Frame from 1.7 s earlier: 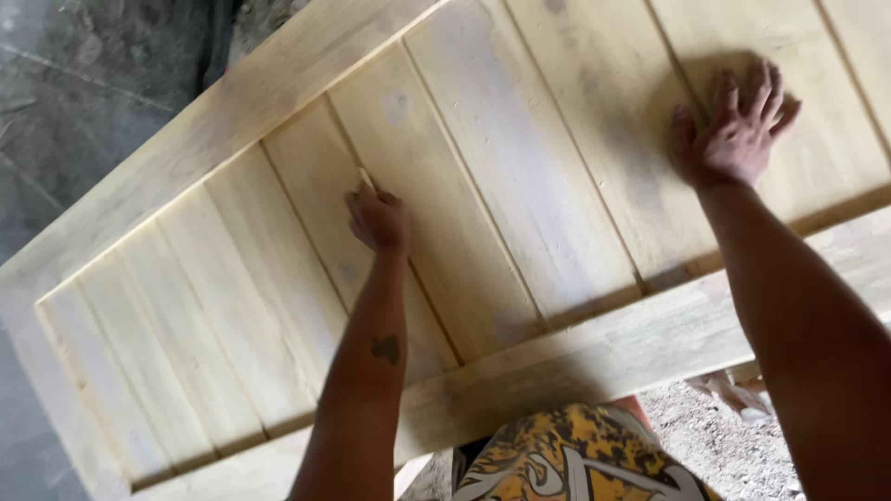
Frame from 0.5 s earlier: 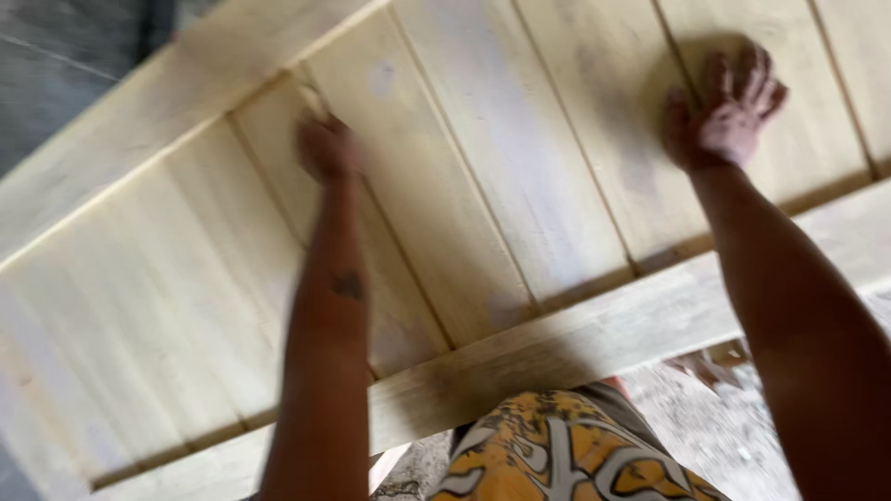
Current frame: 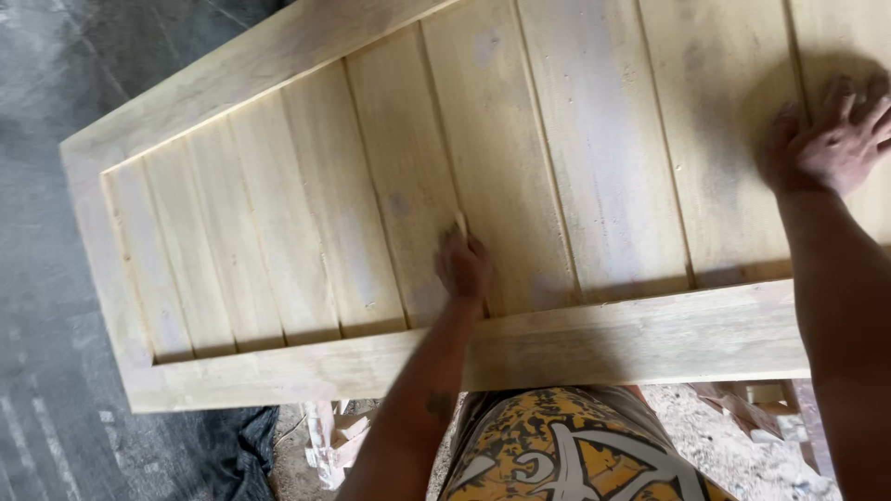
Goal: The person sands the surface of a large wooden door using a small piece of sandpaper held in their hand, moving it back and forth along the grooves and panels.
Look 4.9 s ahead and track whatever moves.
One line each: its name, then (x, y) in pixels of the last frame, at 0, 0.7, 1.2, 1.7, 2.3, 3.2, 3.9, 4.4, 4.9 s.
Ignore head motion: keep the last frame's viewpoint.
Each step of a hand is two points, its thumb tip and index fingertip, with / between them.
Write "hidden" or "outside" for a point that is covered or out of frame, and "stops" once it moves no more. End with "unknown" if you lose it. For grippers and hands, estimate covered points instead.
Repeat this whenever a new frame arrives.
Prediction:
small folded piece of sandpaper: (461, 225) (435, 147) (427, 101) (452, 188) (425, 32) (428, 63) (463, 217) (424, 70) (449, 149)
left hand: (470, 234)/(459, 223) (454, 187)/(438, 177) (437, 108)/(423, 104) (465, 197)/(448, 192) (437, 49)/(423, 44) (438, 75)/(423, 70) (472, 218)/(461, 209) (439, 78)/(421, 82) (461, 173)/(455, 177)
right hand: (802, 122)/(844, 86) (780, 145)/(832, 127) (799, 122)/(840, 90) (783, 104)/(839, 77) (798, 115)/(851, 83) (803, 114)/(852, 86) (806, 124)/(838, 94) (803, 112)/(842, 80) (801, 109)/(835, 77)

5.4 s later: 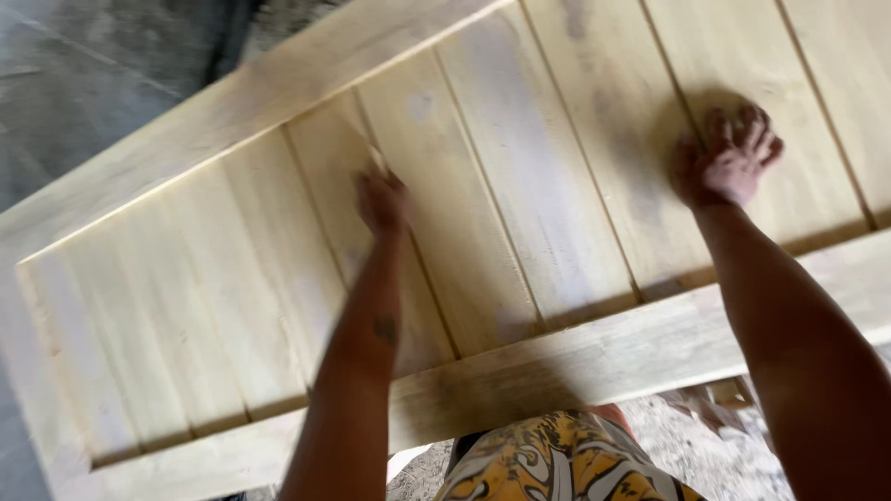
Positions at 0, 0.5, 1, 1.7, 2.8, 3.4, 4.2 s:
small folded piece of sandpaper: (377, 161) (382, 188) (405, 232) (348, 316) (355, 326) (297, 154) (292, 149)
left hand: (382, 172)/(369, 173) (394, 199)/(384, 195) (414, 243)/(402, 236) (356, 318)/(349, 322) (360, 328)/(353, 330) (308, 168)/(298, 167) (303, 157)/(290, 156)
right hand: (686, 151)/(712, 123) (692, 156)/(716, 133) (680, 142)/(708, 112) (615, 195)/(653, 162) (626, 192)/(651, 161) (625, 192)/(657, 166) (625, 191)/(658, 165)

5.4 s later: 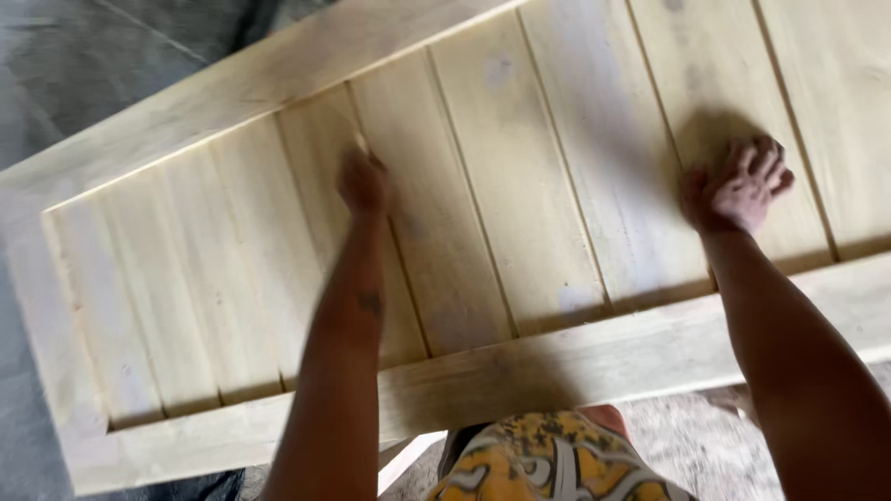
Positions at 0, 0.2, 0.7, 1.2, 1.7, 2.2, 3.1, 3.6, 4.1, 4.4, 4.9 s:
small folded piece of sandpaper: (362, 145) (401, 271) (359, 116) (401, 284) (366, 151) (390, 249) (380, 203) (376, 167) (374, 177) (399, 271) (350, 95)
left hand: (370, 153)/(357, 148) (407, 273)/(397, 271) (369, 133)/(358, 131) (408, 278)/(399, 281) (373, 158)/(355, 153) (399, 251)/(387, 247) (386, 213)/(376, 214) (386, 178)/(377, 182) (385, 192)/(371, 188) (408, 270)/(394, 265) (366, 115)/(345, 105)
right hand: (700, 169)/(746, 144) (702, 173)/(744, 152) (703, 175)/(742, 154) (707, 173)/(752, 144) (721, 185)/(748, 154) (715, 179)/(747, 152) (710, 163)/(755, 128) (709, 170)/(743, 147) (700, 159)/(746, 129) (708, 175)/(746, 155) (724, 170)/(768, 139)

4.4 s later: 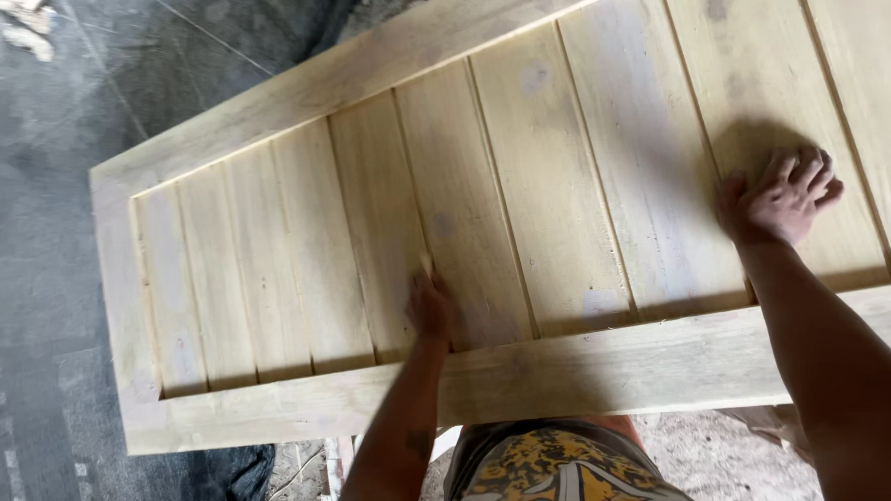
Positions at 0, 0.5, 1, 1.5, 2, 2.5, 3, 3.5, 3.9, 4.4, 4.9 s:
small folded piece of sandpaper: (426, 266) (390, 100) (415, 231) (402, 167) (432, 304) (428, 308) (464, 233) (468, 261) (471, 285) (423, 64) (467, 287)
left hand: (434, 266)/(422, 260) (404, 119)/(386, 110) (426, 239)/(415, 236) (410, 173)/(395, 169) (446, 342)/(404, 324) (294, 384)/(267, 374) (245, 367)/(219, 357) (244, 374)/(220, 363) (234, 375)/(222, 366) (228, 372)/(221, 364) (239, 375)/(223, 366)
right hand: (743, 184)/(784, 165) (759, 180)/(808, 149) (756, 199)/(792, 176) (747, 191)/(790, 165) (649, 234)/(680, 203) (435, 328)/(449, 305) (465, 258)/(475, 242) (445, 137)/(461, 119) (466, 301)/(496, 302) (431, 96)/(443, 79) (465, 306)/(488, 303)

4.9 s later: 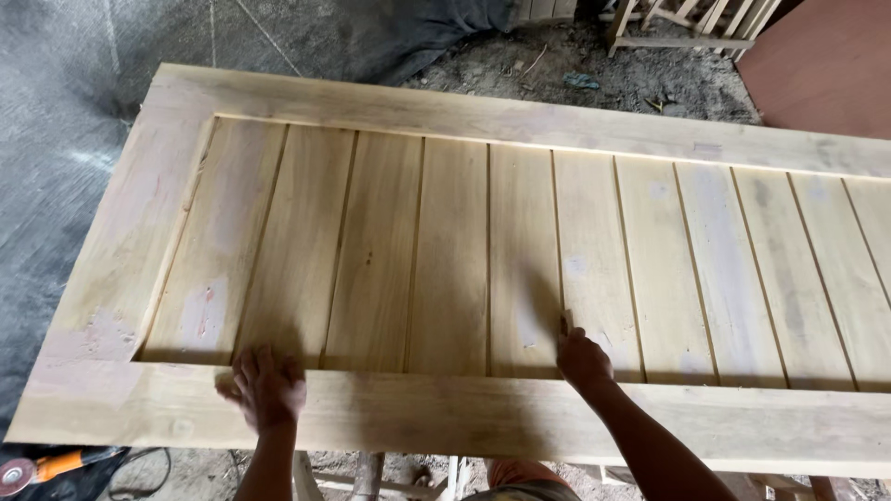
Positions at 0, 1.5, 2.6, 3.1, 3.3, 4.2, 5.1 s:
small folded piece of sandpaper: (568, 321) (552, 162) (565, 167) (569, 282) (561, 170) (568, 192) (563, 191)
left hand: (288, 357)/(264, 342) (286, 377)/(260, 360) stops
right hand: (563, 338)/(580, 341) (548, 179)/(557, 183) (555, 172)/(574, 175) (561, 288)/(581, 302) (557, 189)/(572, 192) (561, 203)/(581, 205) (562, 208)/(566, 192)

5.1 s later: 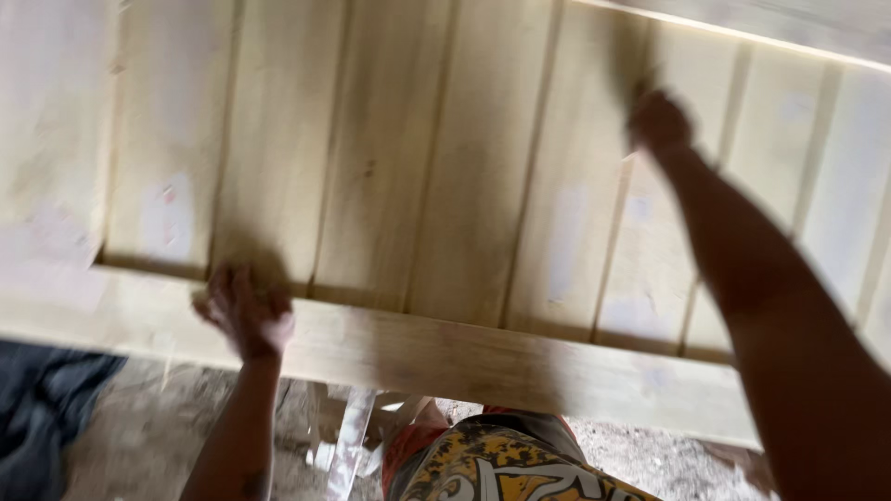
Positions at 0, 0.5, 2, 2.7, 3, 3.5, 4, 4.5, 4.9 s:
small folded piece of sandpaper: (650, 81) (611, 253) (655, 47) (633, 157) (659, 50) (617, 229) (642, 103) (624, 170) (650, 93)
left hand: (274, 285)/(249, 264) (273, 280)/(244, 259) (267, 298)/(237, 277) (267, 292)/(239, 273) (265, 296)/(237, 275) (278, 287)/(247, 257) (267, 301)/(240, 276) (277, 303)/(243, 274) (268, 306)/(238, 281)
right hand: (640, 107)/(653, 83) (602, 272)/(609, 251) (634, 78)/(657, 59) (620, 171)/(645, 182) (637, 99)/(657, 79) (604, 248)/(637, 238) (639, 130)/(660, 133) (619, 176)/(632, 188) (635, 88)/(654, 107)

